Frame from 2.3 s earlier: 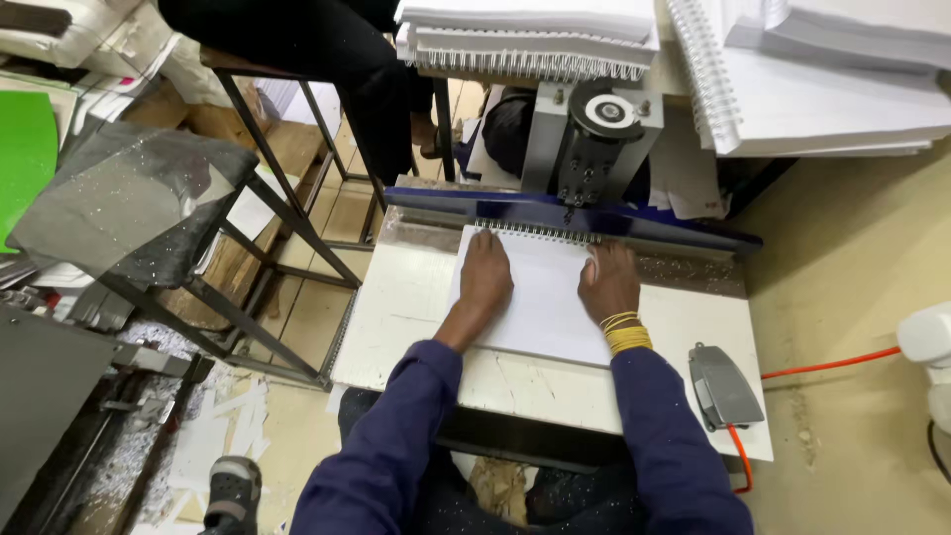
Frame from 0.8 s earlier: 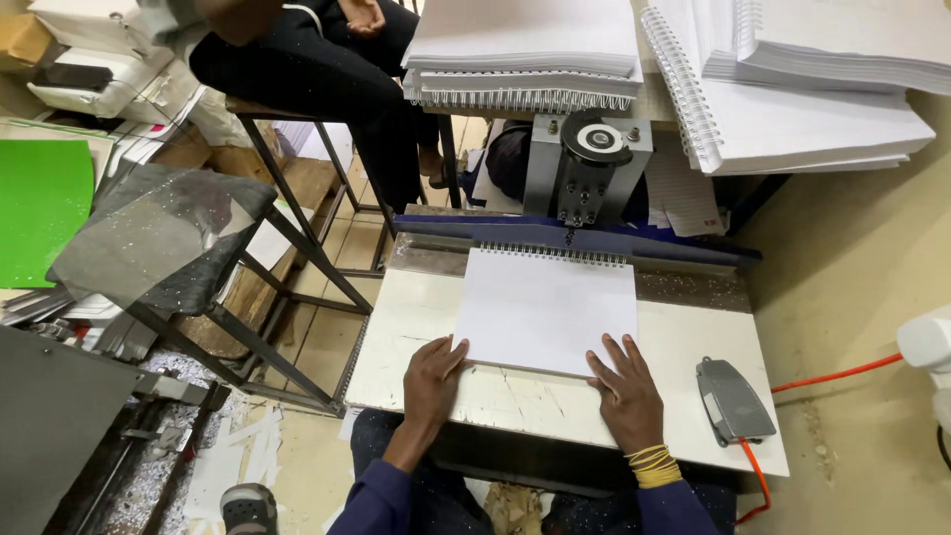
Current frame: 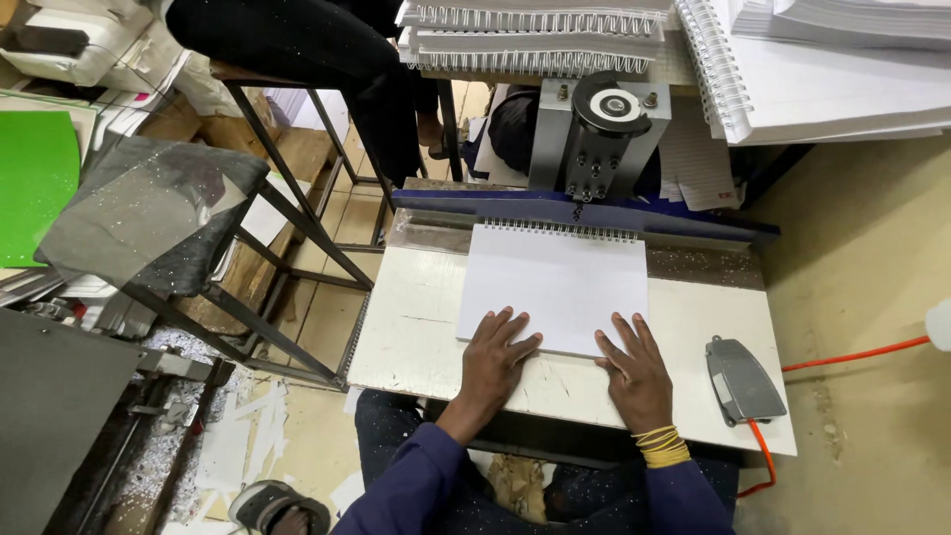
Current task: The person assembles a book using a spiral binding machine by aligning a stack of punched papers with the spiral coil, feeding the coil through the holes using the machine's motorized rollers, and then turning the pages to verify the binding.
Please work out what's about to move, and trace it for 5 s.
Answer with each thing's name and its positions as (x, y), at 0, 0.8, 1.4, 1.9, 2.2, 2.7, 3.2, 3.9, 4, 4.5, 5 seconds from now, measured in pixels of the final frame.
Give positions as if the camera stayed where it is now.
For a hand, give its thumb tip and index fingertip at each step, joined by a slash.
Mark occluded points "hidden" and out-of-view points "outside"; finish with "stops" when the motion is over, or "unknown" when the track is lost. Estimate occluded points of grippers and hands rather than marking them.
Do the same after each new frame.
white spiral-bound book: (556, 288) (552, 286) (552, 289) (552, 290) (550, 290) (547, 326) (552, 423) (581, 334) stops
left hand: (541, 359)/(542, 346) (548, 356)/(557, 342) (530, 358)/(552, 337) (530, 370)/(553, 340) (536, 362)/(556, 338) (476, 298)/(453, 296) (476, 342)/(456, 348) (496, 309)/(487, 290) stops
right hand: (598, 367)/(597, 343) (591, 364)/(591, 341) (702, 354)/(715, 332) (713, 356)/(718, 335) (700, 352)/(715, 330) (626, 438)/(629, 393) (635, 466)/(642, 422) (717, 346)/(706, 318) (716, 343)/(708, 313) (718, 345)/(703, 320) (699, 341)/(699, 318)

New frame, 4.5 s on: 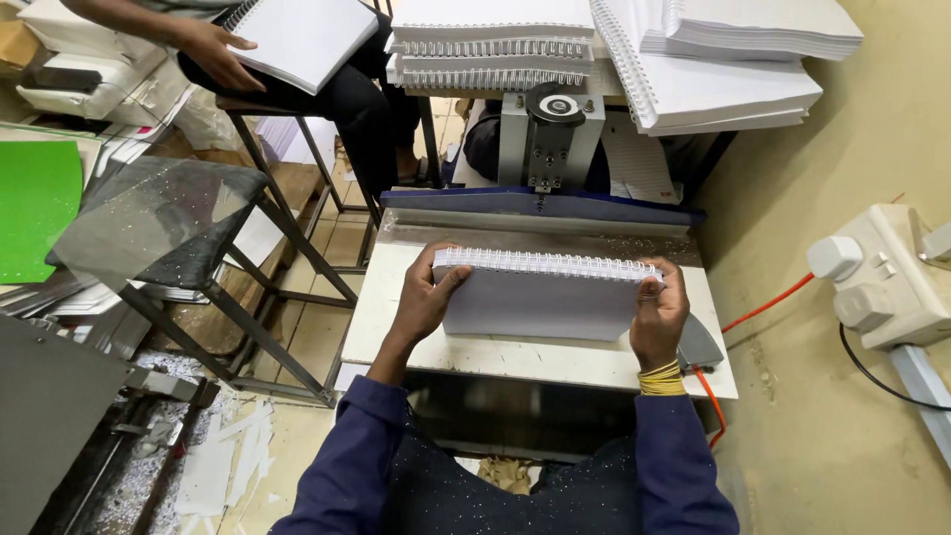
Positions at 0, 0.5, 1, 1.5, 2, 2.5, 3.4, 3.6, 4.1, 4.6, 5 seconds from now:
right hand: (654, 293)/(644, 279) (637, 288)/(639, 274) (620, 301)/(627, 278) (623, 296)/(629, 276) (613, 291)/(616, 273) (604, 289)/(605, 269) (598, 287)/(598, 271) (596, 288)/(596, 274) (585, 283)/(585, 271) (573, 285)/(573, 265) (574, 283)/(573, 269)

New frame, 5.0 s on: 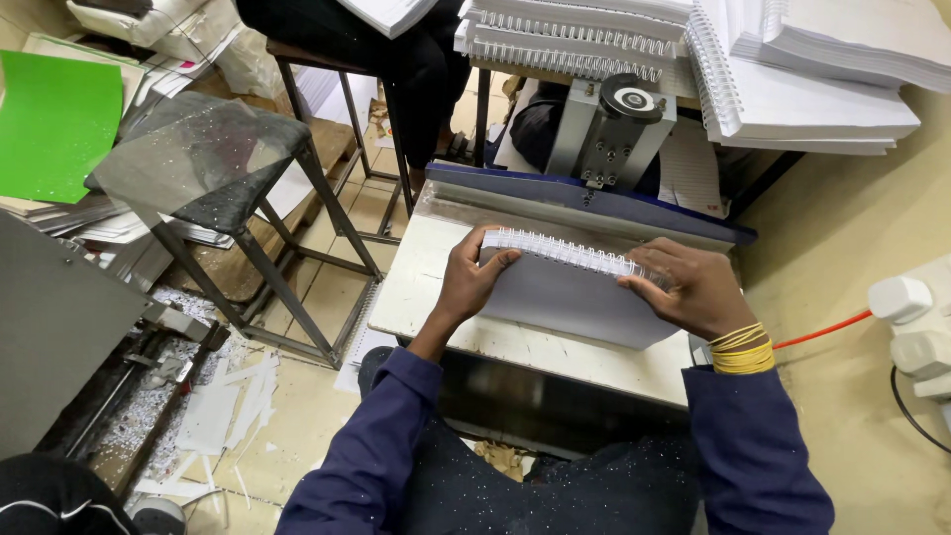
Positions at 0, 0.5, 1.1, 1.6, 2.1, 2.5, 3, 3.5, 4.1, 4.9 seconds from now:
white spiral-bound book: (572, 288) (571, 288) (586, 290) (573, 315) (559, 326) stops
left hand: (521, 262)/(513, 243) (522, 265)/(513, 244) (516, 273)/(507, 245) (512, 362)/(504, 351) (586, 426)/(579, 403) (579, 432)/(586, 405) (573, 436)/(583, 398) (592, 434)/(589, 395) (566, 366)/(565, 374) (481, 316)/(474, 359)
right hand: (626, 285)/(627, 270) (612, 282)/(615, 270) (675, 301)/(693, 268) (614, 254)/(628, 229) (648, 394)/(633, 413) (600, 445)/(582, 448) (603, 429)/(576, 421) (595, 430)/(573, 415) (588, 424)/(575, 412) (588, 424)/(575, 408)

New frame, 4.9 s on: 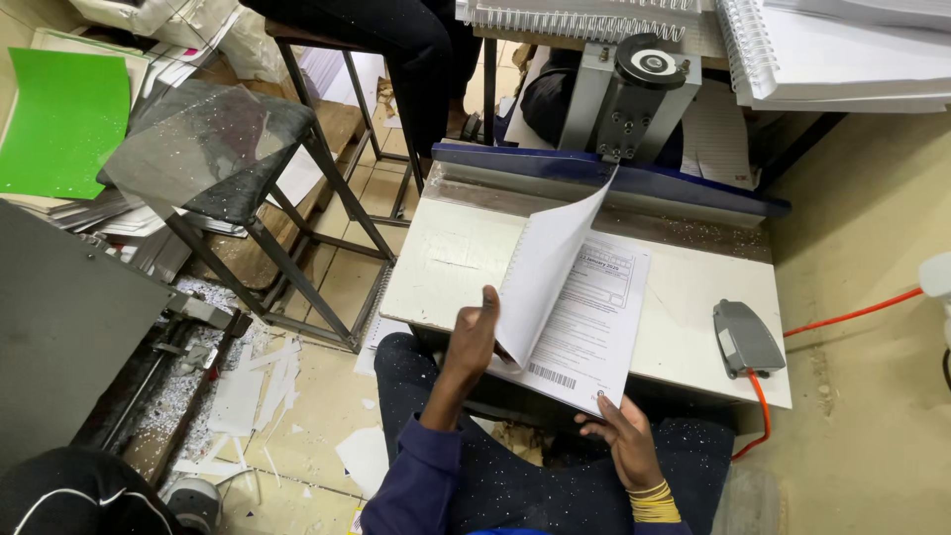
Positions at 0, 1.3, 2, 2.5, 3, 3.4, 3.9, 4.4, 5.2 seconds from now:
white spiral-bound book: (572, 309) (519, 300) (553, 345) (643, 370) (583, 373) (595, 368) outside outside outside
left hand: (489, 301)/(484, 345) (411, 313)/(390, 285) (546, 379)/(535, 332) (533, 390)/(526, 330) (546, 400)/(539, 377) (566, 423)/(529, 410) (503, 398)/(511, 404) unknown
right hand: (605, 407)/(592, 390) (603, 398)/(598, 374) (621, 422)/(626, 394) (672, 418)/(672, 376) (709, 417)/(700, 416) (625, 436)/(626, 412) outside outside (651, 300)/(644, 297)

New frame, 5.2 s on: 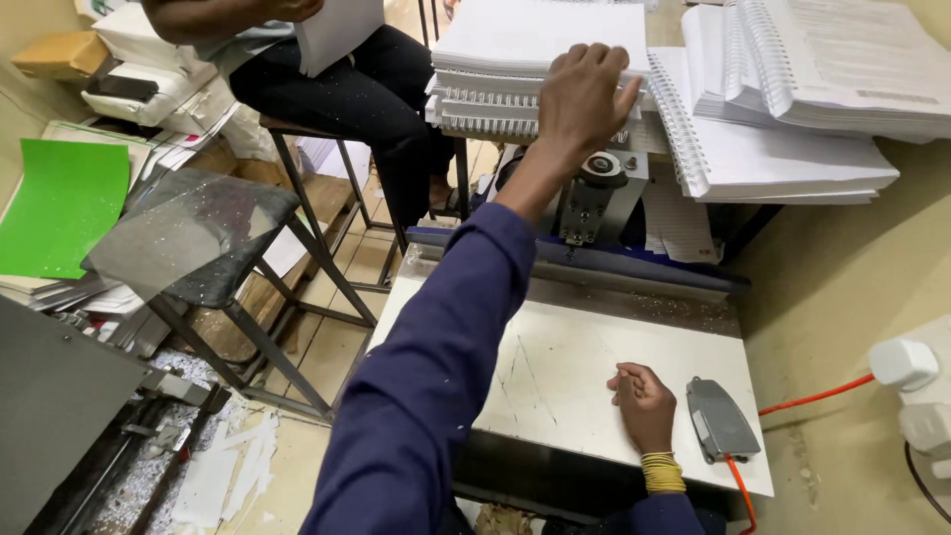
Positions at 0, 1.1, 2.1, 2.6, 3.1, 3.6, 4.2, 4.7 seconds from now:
white spiral-bound book: (541, 33) (522, 46) (497, 377) (509, 369) (550, 394) (568, 358) (558, 387) (563, 383)
left hand: (660, 78)/(632, 69) (568, 137)/(558, 87) (365, 311)/(376, 297) (390, 340)/(393, 335) (542, 368)/(527, 358) (542, 359)/(530, 347) (529, 365)/(517, 355) (508, 387)/(500, 375)
right hand: (625, 382)/(619, 378) (625, 383)/(618, 378) (621, 424)/(644, 396) (585, 383)/(615, 389) (583, 388)/(597, 387) (594, 356)/(606, 363) (618, 386)/(634, 381) (625, 392)/(645, 392)

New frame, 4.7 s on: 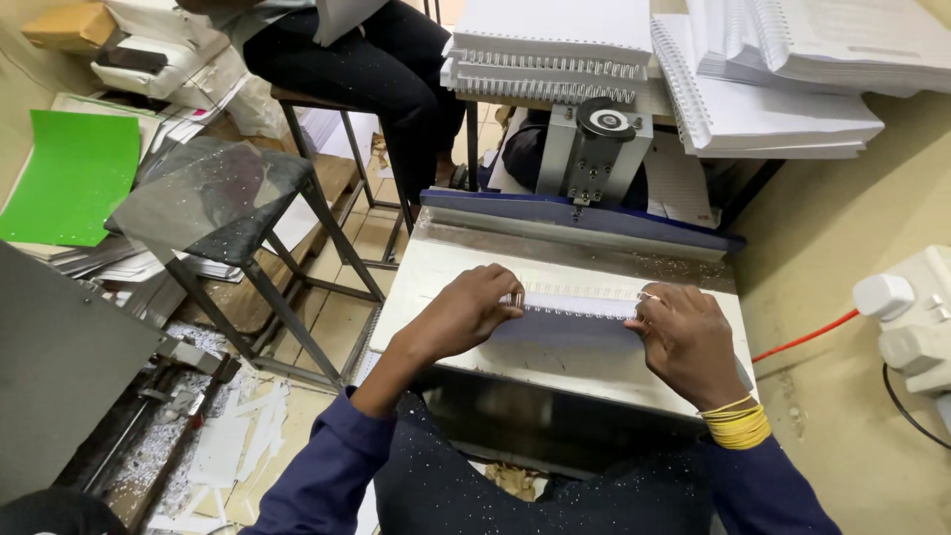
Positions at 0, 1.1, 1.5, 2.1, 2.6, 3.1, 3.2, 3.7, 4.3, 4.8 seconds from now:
white spiral-bound book: (572, 315) (553, 296) (559, 290) stops
left hand: (521, 320)/(514, 310) (529, 239)/(527, 236) (532, 232)/(525, 231) (533, 237)/(534, 240) (532, 250)/(531, 244) (535, 333)/(532, 324) (535, 334)/(532, 325) (532, 334)/(529, 326) (546, 338)/(546, 336) (549, 340)/(553, 335)
right hand: (628, 326)/(646, 326) (599, 258)/(599, 255) (597, 251)/(604, 252) (586, 267)/(592, 258) (582, 265)/(590, 252) (580, 284)/(581, 267) (578, 314)/(577, 298) (583, 350)/(586, 334) (564, 346)/(563, 330) (556, 348)/(555, 327)

